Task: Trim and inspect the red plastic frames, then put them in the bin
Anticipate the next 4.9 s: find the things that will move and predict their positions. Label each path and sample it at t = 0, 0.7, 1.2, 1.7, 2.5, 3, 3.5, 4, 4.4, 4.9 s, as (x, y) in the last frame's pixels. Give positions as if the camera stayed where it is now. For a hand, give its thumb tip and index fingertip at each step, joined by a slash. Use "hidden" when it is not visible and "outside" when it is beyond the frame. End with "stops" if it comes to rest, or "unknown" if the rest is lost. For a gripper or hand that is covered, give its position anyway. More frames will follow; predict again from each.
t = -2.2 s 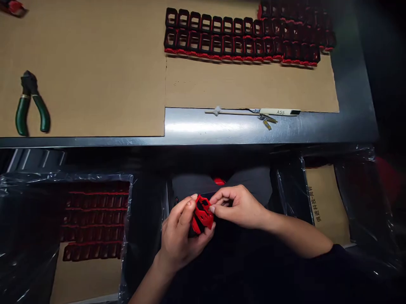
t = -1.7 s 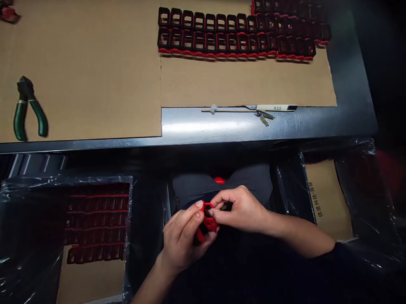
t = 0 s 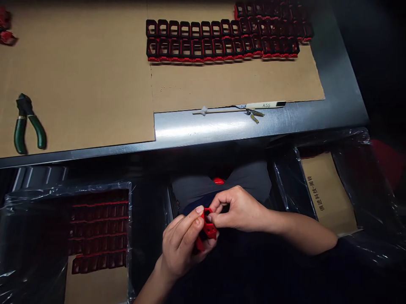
red and black plastic frame: (209, 223) (209, 224) (209, 225) (210, 224) (47, 275) (94, 277) (124, 278) stops
red and black plastic frame: (200, 242) (200, 241) (199, 240) (195, 236) (31, 292) (116, 237) (183, 193) (220, 197) (217, 202) (218, 201)
left hand: (209, 228)/(204, 216) (211, 227)/(205, 215) (212, 228)/(203, 213) (216, 233)/(199, 208) (64, 258)/(67, 256) unknown
right hand: (210, 219)/(209, 219) (213, 220)/(209, 220) (213, 221)/(210, 220) (216, 211)/(206, 211) (208, 187)/(211, 189) (202, 190)/(206, 188) (190, 209)/(188, 191) (215, 223)/(221, 215) (213, 225)/(223, 215) (230, 203)/(219, 204)

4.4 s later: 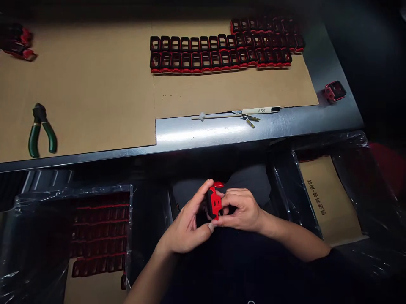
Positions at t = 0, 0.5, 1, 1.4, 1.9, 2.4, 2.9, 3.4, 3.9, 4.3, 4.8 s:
left hand: (215, 222)/(213, 180) (214, 216)/(211, 180) (211, 212)/(217, 184) (209, 211)/(204, 180) (219, 211)/(206, 180) (218, 211)/(210, 180) (221, 216)/(214, 183) (223, 215)/(212, 186) (217, 211)/(214, 184) (221, 211)/(205, 180) (226, 216)/(212, 184)
right hand: (209, 225)/(220, 216) (226, 204)/(216, 205) (223, 199)/(216, 212) (219, 215)/(218, 219) (218, 216)/(218, 220) (218, 215)/(215, 217) (220, 216)/(219, 221) (221, 217)/(218, 220) (225, 206)/(217, 201) (220, 202)/(215, 197) (250, 129)/(254, 123)

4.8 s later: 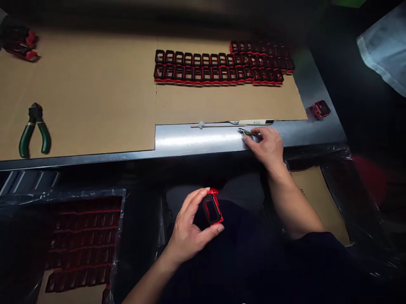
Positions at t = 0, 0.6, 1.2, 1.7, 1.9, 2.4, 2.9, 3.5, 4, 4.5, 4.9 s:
red and black plastic frame: (212, 208) (219, 214) (223, 210) (216, 208) (210, 204) (218, 211) (216, 215) (216, 214) (203, 213) (196, 214) (209, 218)
small metal nail clipper: (249, 133) (235, 216) (235, 226) (214, 221) (219, 217) (233, 207) (231, 219) (231, 219) (232, 184) (246, 130) (246, 130)
left hand: (221, 224)/(209, 191) (226, 238)/(214, 197) (214, 230)/(214, 192) (222, 216)/(213, 188) (218, 209)/(201, 179) (216, 226)/(201, 187) (215, 230)/(196, 192) (215, 225)/(196, 191) (210, 227)/(182, 191) (207, 228)/(184, 198) (212, 224)/(203, 208)
right hand: (246, 139)/(250, 134) (232, 222)/(230, 218) (239, 225)/(221, 217) (217, 239)/(208, 213) (212, 233)/(204, 205) (234, 219)/(238, 212) (229, 234)/(237, 227) (228, 232)/(236, 229) (233, 188)/(240, 182) (236, 164)/(237, 162) (214, 214)/(207, 218)

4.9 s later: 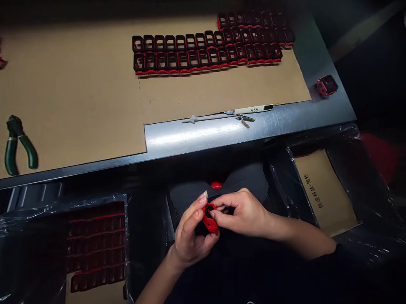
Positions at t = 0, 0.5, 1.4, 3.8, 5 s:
red and black plastic frame: (210, 218) (214, 225) (206, 220) hidden (213, 189)
red and black frame with dark insert: (327, 86) (327, 86) (327, 86) (327, 86) (224, 191)
left hand: (215, 222)/(201, 211) (216, 226)/(203, 218) (217, 233)/(194, 206) unknown
right hand: (215, 214)/(209, 217) (220, 219)/(216, 227) (225, 214)/(206, 214) (245, 143)/(242, 143) (208, 207)/(206, 175)

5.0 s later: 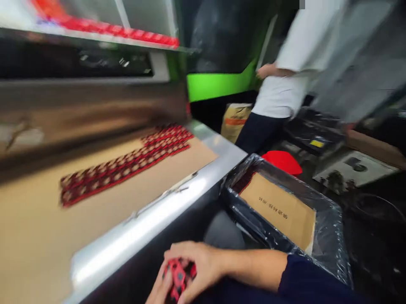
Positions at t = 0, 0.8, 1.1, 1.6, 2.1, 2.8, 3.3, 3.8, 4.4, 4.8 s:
red and black plastic frame: (173, 283) outside outside outside outside outside outside outside stops
red and black frame with dark insert: (183, 276) outside outside outside (171, 303) (173, 302) outside (159, 301) (167, 298) (166, 302)
left hand: (179, 258)/(179, 238) (169, 301)/(174, 285) (166, 299)/(176, 288) (159, 301)/(171, 282) (161, 303)/(169, 289) (160, 303)/(168, 289) outside/(169, 293) (159, 302)/(174, 290) outside/(170, 291) outside/(170, 287)
right hand: outside/(167, 269) outside/(164, 286) outside/(161, 291) outside/(164, 266) outside/(169, 264) outside/(169, 267) outside/(169, 269) outside/(165, 273) outside/(168, 282) outside/(166, 288)

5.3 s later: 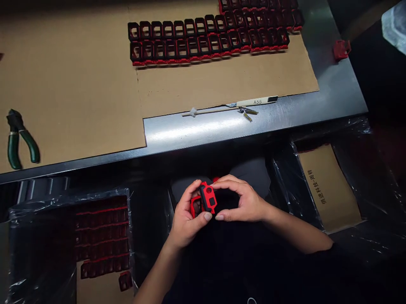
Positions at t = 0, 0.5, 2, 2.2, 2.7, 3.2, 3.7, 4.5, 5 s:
red and black plastic frame: (197, 206) (199, 207) (202, 210) (202, 210) (203, 211) (202, 212) (203, 209) (204, 210) (210, 208)
red and black frame with dark insert: (208, 198) (210, 198) (218, 195) (217, 198) (215, 199) (214, 199) (218, 189) (216, 198) (221, 199)
left hand: (212, 212)/(202, 182) (211, 211)/(204, 182) (214, 208)/(209, 201) (217, 212)/(209, 194) (221, 213)/(206, 181) (220, 213)/(207, 184) (217, 207)/(210, 184) (221, 211)/(210, 181) (213, 204)/(207, 199)
right hand: (216, 220)/(209, 189) (221, 195)/(211, 201) (221, 202)/(221, 198) (221, 195)/(221, 200) (220, 188)/(217, 199) (220, 189)/(217, 195) (224, 199)/(220, 199) (227, 196)/(220, 196) (221, 212)/(218, 199)

